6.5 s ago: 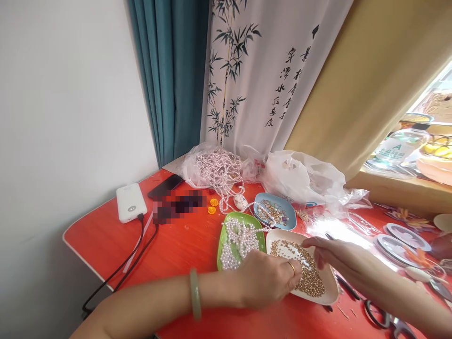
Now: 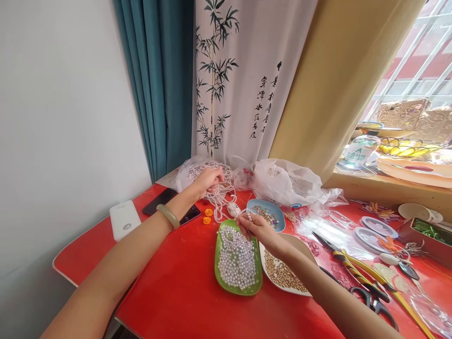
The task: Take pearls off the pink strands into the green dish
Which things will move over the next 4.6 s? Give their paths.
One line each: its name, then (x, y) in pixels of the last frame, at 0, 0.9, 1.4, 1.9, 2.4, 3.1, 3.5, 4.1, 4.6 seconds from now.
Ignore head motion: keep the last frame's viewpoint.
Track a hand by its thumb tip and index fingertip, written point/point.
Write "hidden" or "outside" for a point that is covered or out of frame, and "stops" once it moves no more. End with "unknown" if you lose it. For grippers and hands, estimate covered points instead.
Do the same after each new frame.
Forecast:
left hand: (221, 166)/(219, 180) (192, 151)/(189, 164) (246, 208)/(248, 214) (247, 207)/(249, 212) (239, 195)/(240, 201) (220, 170)/(222, 173) (235, 183)/(238, 193) (239, 172)/(236, 182) (220, 150)/(218, 151)
right hand: (239, 218)/(244, 230) (254, 224)/(255, 237) (247, 216)/(245, 226) (250, 214)/(243, 222) (241, 210)/(238, 218) (242, 213)/(241, 223) (243, 199)/(242, 208) (238, 206)/(236, 217) (238, 213)/(237, 224)

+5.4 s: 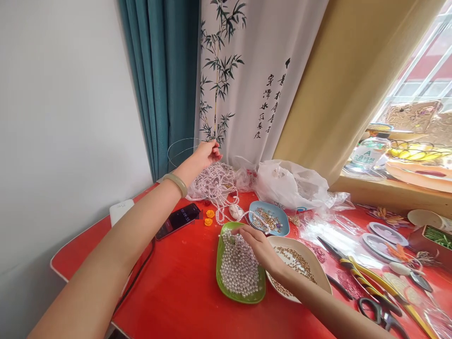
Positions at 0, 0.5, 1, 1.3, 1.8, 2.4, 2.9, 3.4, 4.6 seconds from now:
pink pearl strand: (234, 229) (246, 226) (262, 222) (253, 215) (266, 219) (274, 232) (271, 228) (266, 217) (262, 218)
right hand: (241, 228)/(235, 236) (238, 229)/(239, 193) unknown

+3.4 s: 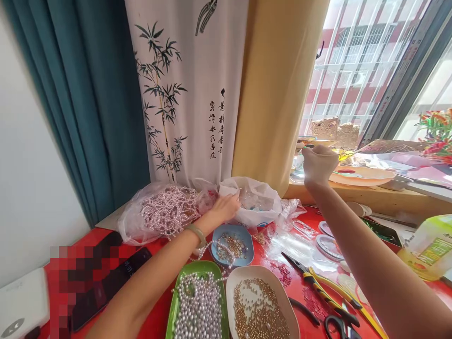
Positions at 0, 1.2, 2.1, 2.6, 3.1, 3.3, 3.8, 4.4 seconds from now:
pink pearl strand: (222, 249) (222, 247) (219, 244) (207, 259) (205, 258) (206, 264) (209, 265) (206, 268)
left hand: (235, 207)/(238, 210) (235, 203)/(245, 196) (224, 203)/(237, 199) (182, 275)/(189, 270) (183, 270)/(190, 269) (180, 271)/(192, 269) (183, 278)/(185, 273) (178, 267)/(180, 268)

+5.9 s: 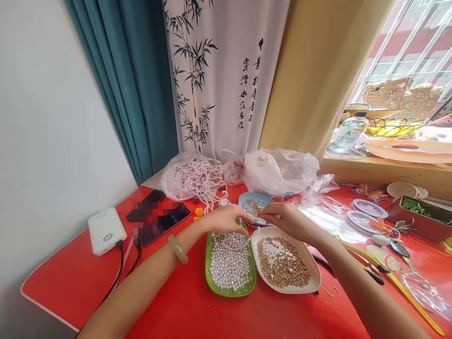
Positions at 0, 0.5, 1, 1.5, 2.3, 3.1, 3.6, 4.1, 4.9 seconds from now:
pink pearl strand: (249, 224) (249, 219) (257, 216) (257, 213) (255, 210) (231, 193) (232, 200) (231, 208) (227, 205)
left hand: (247, 236)/(255, 225) (227, 229)/(238, 225) (262, 225)/(264, 226) (246, 225)/(249, 227) (234, 234)/(240, 230) (219, 186)/(222, 187) (225, 189)/(226, 193) (221, 185)/(219, 193) (200, 171)/(202, 176)
right hand: (263, 216)/(256, 220) (266, 214)/(259, 217) (263, 210)/(259, 216) (272, 194)/(266, 197) (276, 193)/(270, 195) (243, 208)/(237, 216) (237, 195)/(235, 203) (221, 185)/(222, 195) (227, 196)/(229, 202)

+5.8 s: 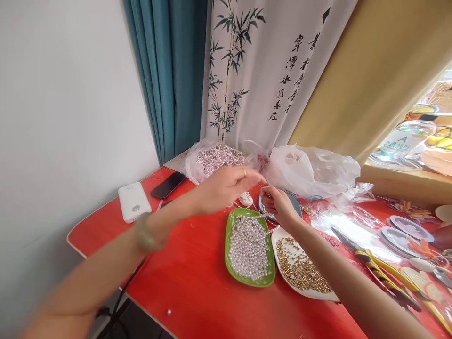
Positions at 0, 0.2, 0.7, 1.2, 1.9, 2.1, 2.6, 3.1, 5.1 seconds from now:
pink pearl strand: (260, 215) (262, 218) (261, 216) (262, 217) (267, 215) (264, 203) (254, 197) (244, 192) (239, 135)
single loose pearl: (169, 312) (176, 290) (187, 258) (194, 241) hidden hidden hidden hidden hidden
left hand: (254, 185)/(264, 188) outside/(224, 259) (207, 225)/(216, 214) (196, 242)/(192, 245) (259, 217)/(254, 222) (260, 182)/(268, 191) (243, 165)/(244, 167) (233, 142)/(230, 138) (269, 31)/(262, 32)
right hand: (263, 192)/(268, 197) (268, 193)/(271, 196) (264, 192)/(267, 195) (264, 193)/(268, 197) (268, 192)/(270, 196) (265, 191)/(268, 198) (262, 199)/(260, 212) (252, 206)/(253, 219) unknown

